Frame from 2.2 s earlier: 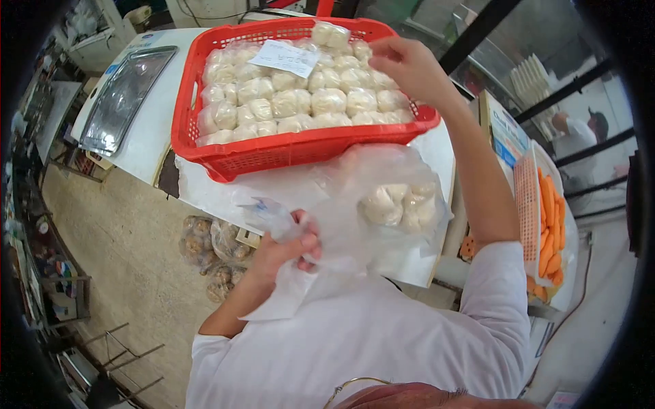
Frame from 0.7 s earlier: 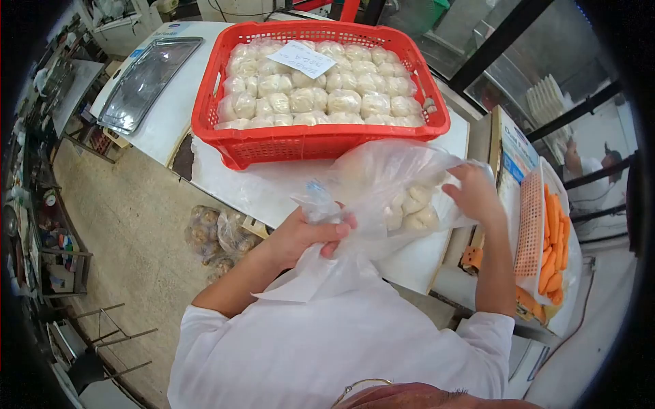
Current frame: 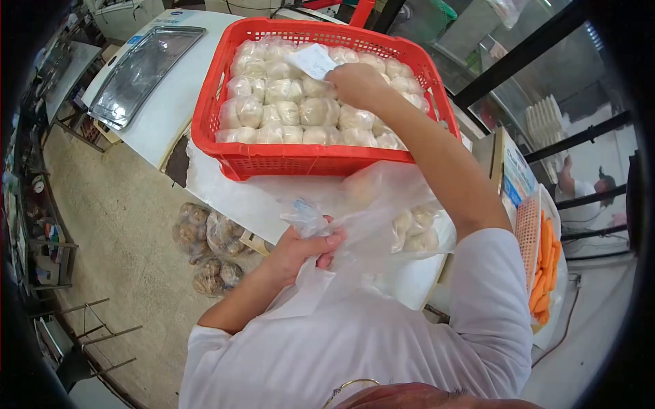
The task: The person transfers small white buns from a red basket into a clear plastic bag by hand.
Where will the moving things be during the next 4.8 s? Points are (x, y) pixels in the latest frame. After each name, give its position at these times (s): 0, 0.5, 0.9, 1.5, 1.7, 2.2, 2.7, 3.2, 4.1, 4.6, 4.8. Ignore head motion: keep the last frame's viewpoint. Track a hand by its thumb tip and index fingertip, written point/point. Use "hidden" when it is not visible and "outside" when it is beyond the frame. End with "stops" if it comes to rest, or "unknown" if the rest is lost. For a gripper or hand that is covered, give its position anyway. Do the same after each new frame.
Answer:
clear plastic carrier bag: (394, 215) (417, 226) (431, 231) (431, 246) (414, 239) (401, 232) (402, 224) (397, 229) (402, 229) (413, 246) (429, 276)
crumpled empty plastic bag with blue print: (309, 256) (316, 275) (341, 278) (336, 301) (326, 289) (316, 272) (321, 265) (325, 260) (320, 262) (335, 287) (362, 320)
white paper note: (312, 61) (558, 147) (571, 234) (557, 249) stops
bunch of wrapped white buns: (338, 115) (338, 115) (338, 115) (338, 115) (338, 115) (338, 115) (360, 115) (360, 114) (351, 122) (482, 175) (386, 212)
left hand: (337, 240)/(337, 228) (332, 247)/(331, 232) (358, 246)/(357, 233) (360, 292)/(361, 276) (354, 278)/(356, 267) (337, 254)/(338, 242) (342, 248)/(338, 233) (346, 246)/(343, 235) (335, 244)/(332, 233) (363, 261)/(378, 234) (382, 292)/(404, 240)
right hand: (343, 91)/(338, 86) (559, 167)/(570, 144) (570, 254)/(571, 251) (501, 162)/(498, 138) (401, 128)/(404, 114) (380, 135)/(395, 120) (348, 125)/(373, 97) (340, 132)/(367, 120) (348, 123)/(359, 114) (540, 211)/(514, 181) (400, 249)/(421, 218)

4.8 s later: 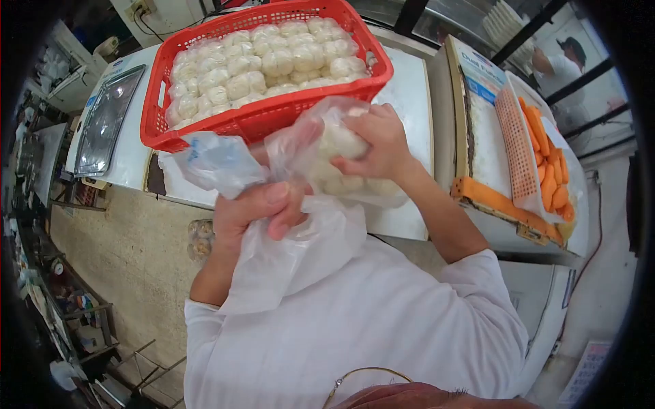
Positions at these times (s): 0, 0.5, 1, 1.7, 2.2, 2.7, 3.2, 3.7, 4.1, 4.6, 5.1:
clear plastic carrier bag: (338, 158) (368, 172) (356, 151) (422, 131) (385, 129) (342, 130) (344, 127) (393, 127) (359, 135) (310, 114) (319, 115)
crumpled empty plastic bag with blue print: (276, 225) (285, 235) (262, 209) (323, 134) (292, 192) (284, 212) (282, 194) (284, 181) (273, 195) (253, 180) (258, 190)
bunch of wrapped white buns: (338, 143) (320, 153) hidden hidden hidden hidden hidden hidden hidden hidden hidden
bunch of wrapped white buns: (293, 59) (293, 59) (293, 59) (293, 59) (293, 59) (293, 59) (288, 70) (361, 139) (355, 129) hidden hidden
bunch of wrapped white buns: (286, 43) (286, 43) (286, 43) (286, 43) (286, 43) (286, 43) (286, 43) (286, 43) (286, 43) (286, 43) (279, 60)
left hand: (270, 181)/(300, 134) (276, 183)/(312, 140) (233, 132)/(223, 182) (342, 61)/(333, 84) (320, 162)/(320, 121) (309, 195)/(332, 150) (305, 173)/(322, 133) (276, 112)/(312, 131) (276, 147)/(311, 124) (264, 142)/(298, 112) (269, 145)/(297, 116)
right hand: (343, 164)/(348, 124) (352, 177)/(338, 139) (439, 135)/(441, 132) (511, 101)/(509, 91) (497, 91)/(493, 76) (289, 70)/(267, 49) (297, 72)/(272, 51) (371, 155)/(364, 100) (362, 113)/(355, 83) (278, 61)/(251, 42) (285, 69)/(257, 50)

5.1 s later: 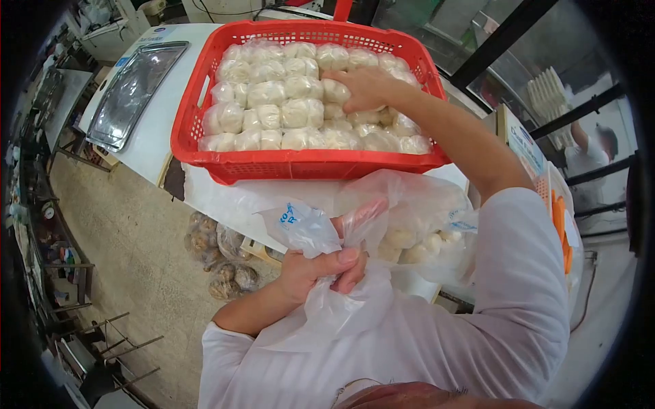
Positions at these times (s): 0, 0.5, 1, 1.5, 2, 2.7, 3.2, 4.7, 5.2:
clear plastic carrier bag: (409, 225) (416, 246) (484, 266) (454, 234) (466, 261) (421, 225) (431, 235) (436, 237) (405, 203)
crumpled empty plastic bag with blue print: (327, 286) (326, 301) (381, 305) (366, 282) (349, 315) (324, 283) (333, 285) (339, 295) (330, 260)
bunch of wrapped white buns: (340, 90) (345, 100) (419, 193) (436, 218) hidden hidden hidden hidden hidden
bunch of wrapped white buns: (417, 111) (417, 111) (417, 111) (417, 111) (417, 111) (392, 90) (386, 85) hidden hidden
left hand: (354, 249)/(379, 208) (353, 269)/(375, 216) (412, 242)/(441, 193) (413, 193)/(455, 168) (402, 315)/(408, 245) (373, 271)/(396, 219) (372, 259)/(391, 211) (387, 280)/(397, 204) (378, 239)/(389, 182)
right hand: (349, 107)/(324, 75) (356, 119)/(336, 83) (433, 245)/(475, 169) (494, 237)/(495, 190) (491, 132)/(483, 100) (385, 112)/(381, 73) (379, 91)/(368, 64) (374, 68)/(367, 49) (346, 78)/(339, 50)

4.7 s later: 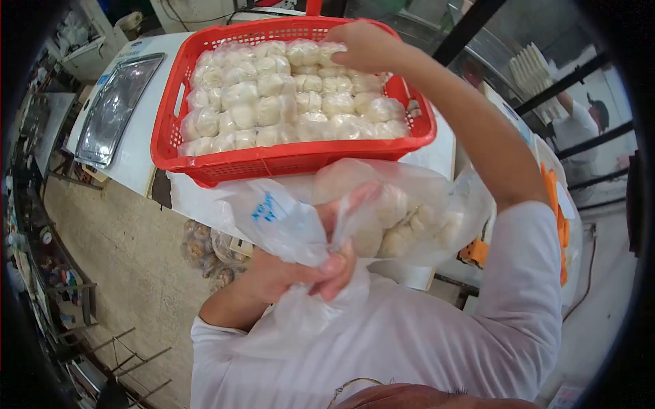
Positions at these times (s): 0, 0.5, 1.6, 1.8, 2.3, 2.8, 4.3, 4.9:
clear plastic carrier bag: (404, 215) (369, 183) (461, 274) (444, 274) (451, 228) (462, 247) (391, 214) (418, 226)
crumpled empty plastic bag with blue print: (307, 281) (298, 247) (340, 315) (324, 317) (316, 336) (340, 304) (315, 280) (317, 275)
bunch of wrapped white buns: (317, 53) (311, 61) (363, 230) (387, 230) hidden hidden hidden hidden
bunch of wrapped white buns: hidden hidden (378, 66) (378, 66) (378, 66) (378, 66) (341, 103) (389, 61)
left hand: (348, 262)/(364, 186) (339, 221)/(355, 165) (368, 262)/(403, 194) (347, 250)/(390, 190) (338, 237)/(401, 193) (394, 291)/(399, 205) (357, 268)/(387, 205) (359, 256)/(386, 202)
right hand: (339, 57)/(332, 40) (318, 71)/(308, 44) (396, 259)/(391, 220) (435, 266)/(433, 225) (522, 192)/(527, 165) (497, 140)/(489, 124) (340, 120)/(347, 84) (393, 47)/(376, 52)

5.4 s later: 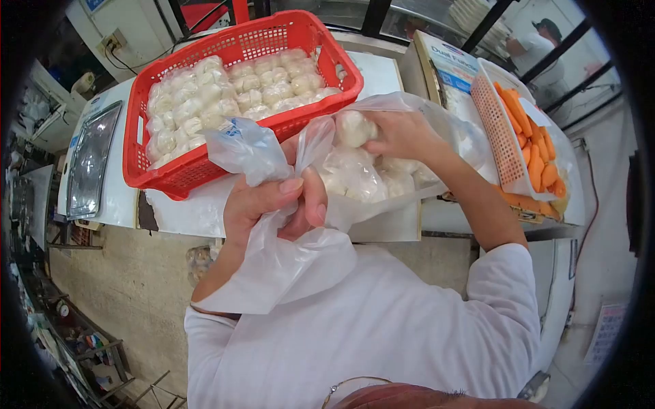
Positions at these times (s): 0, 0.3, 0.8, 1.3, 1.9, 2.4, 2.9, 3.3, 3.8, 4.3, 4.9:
clear plastic carrier bag: (384, 164) (378, 174) (327, 158) (310, 134) (308, 147) (367, 164) (352, 170) (309, 162) (345, 144) (385, 164) (388, 160)
crumpled empty plastic bag with blue print: (276, 235) (281, 256) (263, 252) (255, 227) (255, 231) (270, 231) (264, 254) (252, 244) (259, 211) (275, 222) (236, 184)
bunch of wrapped white buns: (274, 108) (274, 108) (274, 108) (262, 114) (252, 97) (348, 122) (359, 159) hidden hidden hidden hidden
wrapped white bun: (327, 93) (327, 93) (327, 93) (327, 93) (327, 93) (327, 93) (327, 93) (312, 95) (374, 49) (452, 146) hidden
left hand: (287, 181)/(324, 137) (303, 212)/(324, 159) (291, 222)/(318, 158) (278, 196)/(308, 143) (273, 197)/(298, 151) (254, 157)/(303, 132) (265, 190)/(299, 200) (252, 190)/(281, 185) (266, 156)/(300, 128) (265, 135)/(280, 179) (258, 99)/(286, 98)
right hand: (369, 158)/(361, 120) (364, 152)/(360, 116) (263, 109)/(262, 85) (274, 120)/(256, 90) (267, 106)/(248, 85) (354, 161)/(329, 106) (354, 160)/(337, 130) (307, 114)/(300, 95) (357, 73)/(325, 38) (439, 159)/(431, 118) (463, 93)/(461, 84)

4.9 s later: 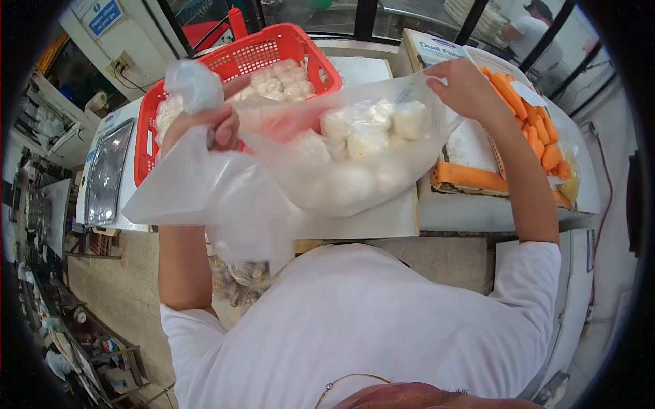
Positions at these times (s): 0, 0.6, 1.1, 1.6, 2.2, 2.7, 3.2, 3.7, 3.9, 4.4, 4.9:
clear plastic carrier bag: (353, 148) (346, 150) (319, 167) (336, 158) (334, 139) (299, 158) (331, 169) (282, 172) (266, 169) (228, 158) (251, 151)
crumpled empty plastic bag with blue print: (210, 174) (223, 172) (316, 218) (247, 189) (208, 140) (190, 187) (319, 170) (182, 228) (186, 230) (175, 220) (180, 195)
bunch of wrapped white buns: hidden hidden (216, 124) (216, 124) (216, 124) (216, 124) (216, 124) (216, 124) (216, 124) (216, 113) (222, 61)
left hand: (222, 107)/(245, 103) (228, 117)/(244, 92) (319, 161)/(341, 124) (249, 132)/(252, 101) (207, 70)/(210, 52) (189, 151)/(190, 130) (309, 110)/(318, 95) (176, 187)/(173, 171) (189, 196)/(181, 183) (185, 188)/(185, 180) (178, 154)/(179, 141)
right hand: (434, 77)/(433, 70) (456, 115)/(466, 104) (440, 99)/(424, 94) (437, 77)/(421, 68) (458, 47)/(448, 54) (447, 82)/(453, 92) (339, 105)/(330, 112) (425, 65)/(425, 67) (267, 55)/(262, 43) (234, 127)/(213, 102) (229, 62)/(216, 54)

